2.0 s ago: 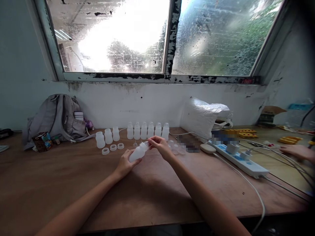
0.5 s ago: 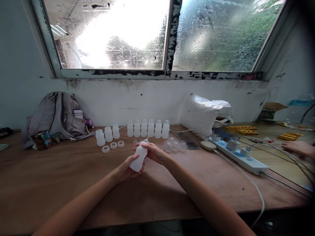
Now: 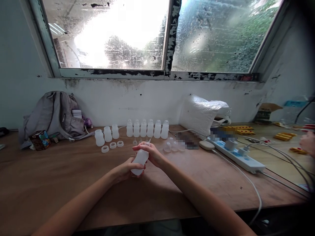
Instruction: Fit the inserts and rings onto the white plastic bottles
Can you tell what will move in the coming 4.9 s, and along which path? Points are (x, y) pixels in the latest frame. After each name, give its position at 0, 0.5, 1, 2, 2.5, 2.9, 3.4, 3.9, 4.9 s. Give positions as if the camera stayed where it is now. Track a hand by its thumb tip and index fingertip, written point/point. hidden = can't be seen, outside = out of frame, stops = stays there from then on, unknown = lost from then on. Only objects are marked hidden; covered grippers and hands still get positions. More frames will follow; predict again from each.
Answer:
white plastic bottle: (139, 162) (131, 151) (133, 152) (133, 151) (132, 151) (131, 152) (130, 153) (132, 151) (133, 152)
white ring with nipple: (145, 147) (138, 147) (140, 147) (139, 146) (140, 146) (139, 147) (139, 148) (140, 147) (133, 145)
clear plastic cap: (167, 148) (162, 147) (159, 146) (144, 143) (143, 145) (142, 146) (142, 147) (143, 145) (133, 142)
left hand: (144, 167)/(146, 163) (133, 156)/(130, 146) (134, 157)/(131, 149) (133, 156)/(131, 148) (133, 156)/(132, 146) (132, 156)/(132, 146) (131, 157)/(131, 147) (134, 157)/(133, 147) (140, 160)/(132, 148)
right hand: (142, 146)/(139, 147) (156, 138)/(159, 137) (161, 146)/(160, 139) (149, 141)/(147, 140) (148, 143)/(146, 141) (147, 144)/(145, 142) (146, 145)/(146, 144) (146, 144)/(144, 142) (142, 149)/(141, 149)

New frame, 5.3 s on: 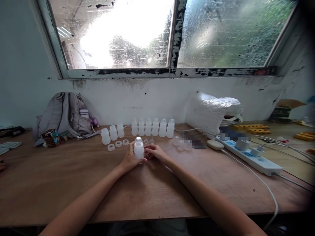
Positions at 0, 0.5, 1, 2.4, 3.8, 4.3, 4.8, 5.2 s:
white plastic bottle: (139, 151) (141, 148) (130, 127) stops
clear plastic cap: (139, 140) (138, 136) (127, 120) stops
white screw ring: (125, 142) (125, 142) (125, 142) hidden (146, 147) stops
clear silicone nipple: (152, 141) (152, 141) (152, 141) (152, 141) (148, 147) (147, 148) (148, 149) (146, 150)
left hand: (146, 159)/(137, 143) (143, 133)/(140, 134) (131, 117)/(127, 115) (132, 139)/(132, 134) (147, 151)/(147, 146) (147, 151)/(147, 147) (147, 151)/(148, 147) (145, 148)/(145, 147)
right hand: (145, 150)/(144, 148) (146, 149)/(146, 146) (147, 151)/(146, 148) (149, 149)/(146, 148) (151, 151)/(146, 144) (149, 150)/(146, 144) (149, 143)/(149, 144) (147, 148)/(146, 146)

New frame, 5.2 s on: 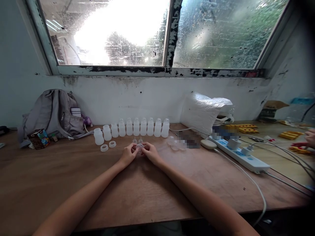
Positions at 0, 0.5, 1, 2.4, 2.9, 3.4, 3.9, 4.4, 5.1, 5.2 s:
white plastic bottle: (115, 130) (115, 130) (115, 130) (115, 130) (115, 130) (116, 129) (132, 142) (136, 142) (139, 145) (140, 146)
white screw ring: (139, 148) (142, 149) (142, 150) (136, 149) (144, 143) (146, 145) (145, 146) (145, 137) (139, 137) (139, 136)
clear silicone nipple: (140, 150) (143, 149) (143, 150) (138, 149) (147, 144) (149, 145) (148, 146) (148, 135) (140, 133) (140, 132)
left hand: (139, 148)/(139, 147) (140, 152)/(143, 146) (140, 153)/(143, 148) (136, 145)/(139, 144) (129, 135)/(128, 131) (116, 124)/(116, 126) (131, 137)/(132, 138) (139, 144)/(133, 134) (142, 150)/(141, 142) (142, 150)/(141, 142)
right hand: (141, 148)/(140, 146) (143, 149)/(143, 148) (142, 150)/(145, 150) (140, 149)/(142, 149) (148, 143)/(150, 145) (150, 143)/(152, 145) (149, 142)/(150, 144) (150, 133)/(150, 135) (141, 132)/(140, 133) (141, 132)/(140, 133)

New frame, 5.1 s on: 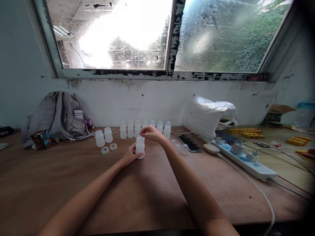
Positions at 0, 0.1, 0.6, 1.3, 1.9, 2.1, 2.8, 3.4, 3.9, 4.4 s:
white screw ring: (140, 140) (140, 139) (140, 140) (141, 140) (142, 140) (146, 137) (143, 137) (140, 134) (140, 137) (140, 138)
clear silicone nipple: (141, 136) (141, 135) (141, 136) (141, 136) (142, 136) (148, 132) (146, 134) (141, 130) hidden hidden
left hand: (143, 154)/(142, 145) (143, 154)/(142, 145) (143, 154)/(142, 145) (143, 154)/(142, 146) (142, 150)/(145, 147) (139, 144)/(150, 149) (136, 141)/(145, 147) (136, 140)/(143, 144) (142, 148)/(139, 144) (141, 147)/(144, 151)
right hand: (142, 135)/(141, 136) (142, 135)/(141, 136) (139, 136)/(141, 136) (139, 134)/(141, 136) (142, 136)/(139, 137) (149, 133)/(143, 132) (146, 134)/(144, 135) (143, 133)/(139, 133) (137, 134)/(137, 133) (138, 134)/(133, 132)

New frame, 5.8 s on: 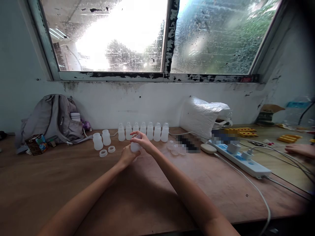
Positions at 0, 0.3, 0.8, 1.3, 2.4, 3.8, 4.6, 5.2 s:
white plastic bottle: (135, 147) (129, 147) (133, 152) (137, 157) (136, 160) (139, 162) (127, 146) (123, 147)
white screw ring: (135, 138) (131, 139) (134, 142) (139, 146) (138, 148) (144, 153) (127, 138) (122, 139)
clear silicone nipple: hidden (132, 135) (135, 138) (140, 141) (139, 144) hidden hidden hidden
clear plastic cap: (170, 145) (163, 135) (155, 131) (141, 138) (138, 144) (144, 151) (126, 136) (122, 135)
left hand: (138, 152)/(137, 149) (136, 148)/(133, 145) (140, 151)/(138, 152) (143, 156)/(141, 156) (143, 159)/(140, 160) (146, 167)/(143, 163) (130, 151)/(123, 141) (125, 135)/(122, 130)
right hand: (131, 140)/(131, 135) (159, 134)/(162, 132) (156, 130)/(155, 128) (144, 134)/(141, 132) (139, 142)/(139, 141) (134, 149)/(140, 151) (150, 147)/(151, 152) (150, 149)/(150, 154)

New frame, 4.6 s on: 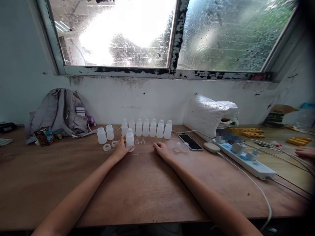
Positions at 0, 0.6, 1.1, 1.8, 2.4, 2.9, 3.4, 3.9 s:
white plastic bottle: (130, 141) (126, 141) (121, 131) (119, 131) stops
clear plastic cap: (130, 131) (126, 130) (120, 121) (118, 122) stops
white screw ring: (115, 144) (115, 144) (115, 144) (115, 144) (126, 144) (136, 144) stops
left hand: (133, 146)/(127, 136) (129, 130)/(126, 125) (123, 122)/(120, 119) (119, 121)/(118, 120) (120, 144)/(117, 142) (138, 145)/(136, 143) (138, 148)/(134, 142) (140, 151)/(137, 144)
right hand: (153, 143)/(153, 148) (153, 145)/(152, 150) (153, 146)/(153, 150) (153, 147)/(152, 150) (149, 147)/(149, 150) (144, 142)/(145, 142) (144, 146)/(143, 144) (142, 150)/(138, 145)

